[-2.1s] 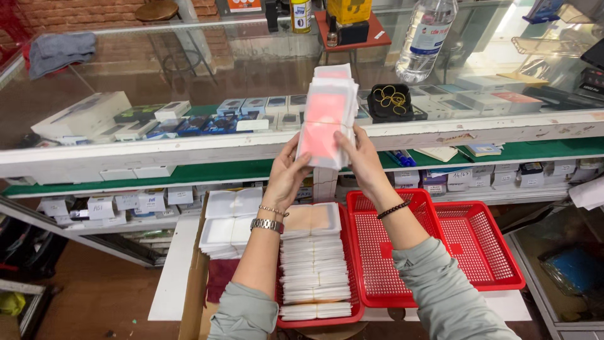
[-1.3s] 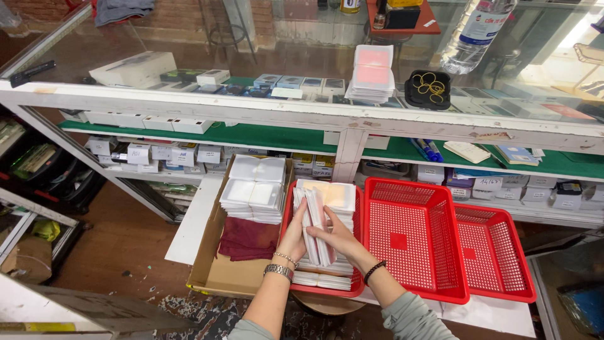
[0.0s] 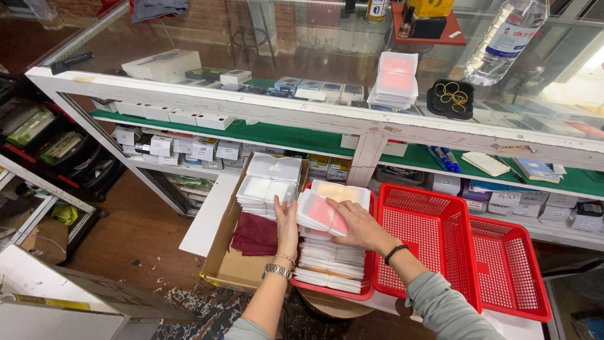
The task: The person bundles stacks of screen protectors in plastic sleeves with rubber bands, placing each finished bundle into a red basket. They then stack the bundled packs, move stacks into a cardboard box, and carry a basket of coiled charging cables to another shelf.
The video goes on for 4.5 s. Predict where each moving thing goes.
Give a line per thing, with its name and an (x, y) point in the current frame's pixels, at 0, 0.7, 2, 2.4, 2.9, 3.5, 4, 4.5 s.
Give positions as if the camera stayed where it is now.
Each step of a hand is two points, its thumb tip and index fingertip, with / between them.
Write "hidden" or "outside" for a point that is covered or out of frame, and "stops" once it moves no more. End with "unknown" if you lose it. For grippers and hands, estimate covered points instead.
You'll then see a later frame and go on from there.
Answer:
pink screen protector bundle: (323, 213) (339, 225) stops
pink screen protector bundle: (396, 75) (396, 75) (388, 164) (348, 212) (333, 187) (345, 194) stops
purple screen protector bundle: (393, 98) (393, 98) (369, 171) (328, 217) (280, 238) (306, 203) (338, 196) (386, 202)
left hand: (294, 206)/(278, 200) (357, 127)/(352, 113) (361, 159)/(376, 160) (333, 202)/(341, 201) (266, 219)/(288, 218) (305, 198)/(317, 196) (307, 196)/(304, 192) (336, 219)/(344, 182)
right hand: (332, 243)/(331, 201) (408, 120)/(408, 115) (416, 183)/(397, 171) (332, 220)/(349, 193) (338, 209)/(338, 173) (316, 220)/(320, 191) (343, 215)/(346, 184) (384, 210)/(382, 198)

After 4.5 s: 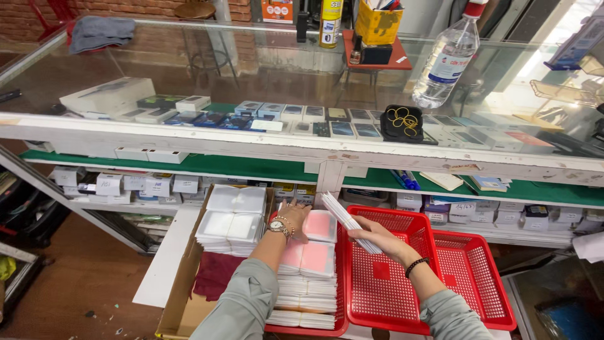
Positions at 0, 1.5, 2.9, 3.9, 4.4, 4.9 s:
purple screen protector bundle: (351, 224) (313, 223) stops
white screen protector bundle: (229, 227) (229, 227) (236, 229) (256, 247) (303, 276) (327, 286)
white screen protector bundle: hidden hidden hidden (246, 251) (283, 274) (260, 261)
left hand: (305, 244)/(310, 204) (283, 242)/(266, 232) (240, 229)/(253, 228) (225, 233)/(251, 234) (265, 260)/(288, 258) (247, 246)/(267, 246)
right hand: (350, 232)/(348, 218) (326, 251)/(333, 247) (237, 231)/(255, 215) (256, 243)/(266, 232) (304, 273)/(312, 261) (331, 287)/(334, 279)

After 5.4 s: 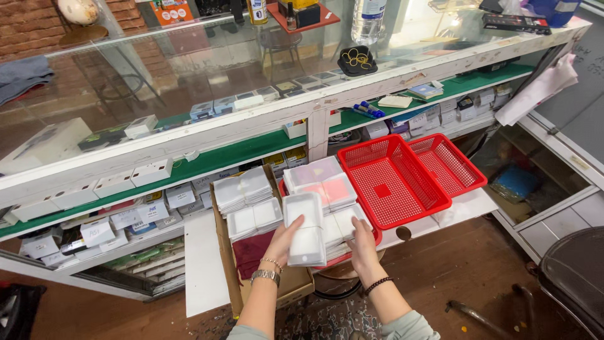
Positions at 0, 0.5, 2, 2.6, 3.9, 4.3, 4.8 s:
white screen protector bundle: (305, 229) (344, 220) (334, 213) stops
white screen protector bundle: (255, 219) (255, 219) (255, 219) (252, 216) (300, 182) (304, 172) (301, 160)
white screen protector bundle: hidden hidden hidden (253, 225) (289, 193) (290, 188) (274, 195)
left hand: (303, 216)/(304, 215) (335, 247)/(324, 215) (243, 208)/(239, 211) (265, 236)/(258, 211) (288, 184)/(303, 185) (281, 181)/(290, 181) (252, 197)/(271, 190)
right hand: (351, 219)/(353, 218) (351, 225)/(347, 238) (260, 192)/(278, 186) (262, 207)/(281, 209) (292, 197)/(314, 168) (302, 181)/(305, 169) (309, 183)/(287, 157)

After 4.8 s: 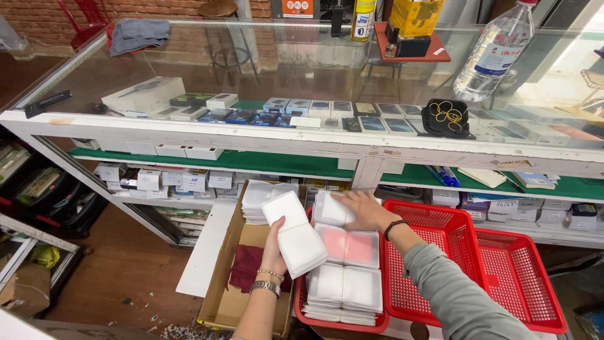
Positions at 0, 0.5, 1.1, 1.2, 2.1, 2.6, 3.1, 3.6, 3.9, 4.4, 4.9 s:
white screen protector bundle: (340, 209) (353, 217) stops
white screen protector bundle: (294, 234) (323, 222) (340, 246) (340, 246) (357, 253) stops
gray screen protector bundle: (264, 195) (264, 195) (264, 195) (264, 195) (264, 195) (264, 195) (269, 198) (278, 222) (275, 234) (337, 281) (367, 294)
gray screen protector bundle: hidden hidden hidden hidden hidden hidden (266, 209) (271, 225) (265, 236) (316, 275) (301, 273)
left hand: (282, 217)/(304, 216) (314, 205)/(310, 198) (323, 227)/(316, 219) (321, 225)/(311, 217) (325, 219)/(316, 207) (265, 203)/(268, 208) (278, 204)/(289, 203) (272, 218)/(285, 219) (267, 222)/(279, 225) (318, 246)/(329, 252) (297, 246)/(309, 247)
right hand: (345, 227)/(335, 190) (329, 217)/(330, 204) (348, 237)/(341, 224) (353, 236)/(353, 223) (368, 224)/(380, 209) (307, 199)/(306, 191) (278, 204)/(287, 190) (277, 224)/(295, 211) (277, 231)/(298, 215) (345, 276)/(350, 263) (377, 292)/(390, 288)

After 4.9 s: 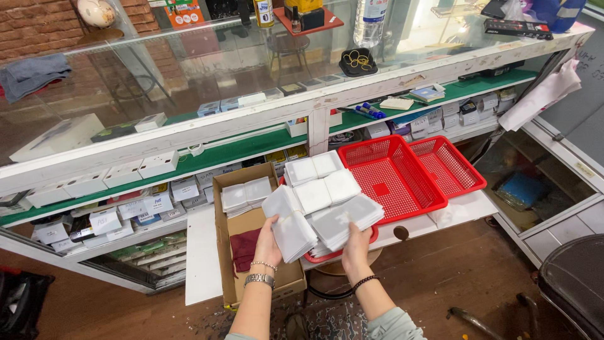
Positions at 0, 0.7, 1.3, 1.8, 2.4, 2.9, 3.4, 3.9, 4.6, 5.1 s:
gray screen protector bundle: (289, 224) (299, 203) (339, 207) (333, 208) stops
gray screen protector bundle: (246, 194) (246, 194) (246, 194) (246, 194) (246, 198) (258, 208) (260, 178) (311, 172) (319, 190) (319, 190)
gray screen protector bundle: (247, 205) (247, 205) (247, 205) (247, 205) (246, 207) (254, 214) (252, 186) (257, 184) (307, 160) (310, 165)
left hand: (276, 212)/(286, 211) (290, 193)/(288, 187) (344, 228)/(333, 191) (324, 198)/(300, 176) (246, 197)/(251, 201) (252, 202)/(254, 215) (240, 181)/(261, 178) (250, 181)/(257, 180) (284, 152)/(272, 151) (287, 170)/(278, 171)
right hand: (353, 220)/(361, 214) (343, 220)/(342, 233) (362, 206)/(368, 196) (337, 186)/(344, 169) (247, 196)/(252, 180) (247, 199)/(265, 201) (252, 191)/(270, 163) (328, 195)/(312, 163) (322, 149)/(325, 145) (339, 155)/(331, 166)

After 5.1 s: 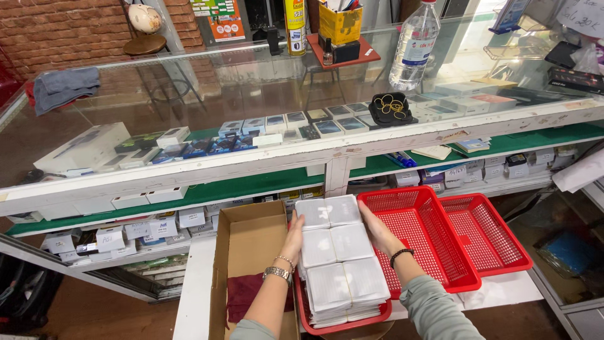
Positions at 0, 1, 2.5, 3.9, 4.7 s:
red basket of screen protectors: (340, 274) (337, 271) (331, 277) outside outside
left hand: (302, 211)/(293, 207) (284, 244)/(281, 241) (290, 261)/(285, 239) (378, 335)/(358, 306) outside
right hand: (361, 201)/(351, 207) (369, 234)/(350, 243) (382, 240)/(373, 252) outside unknown

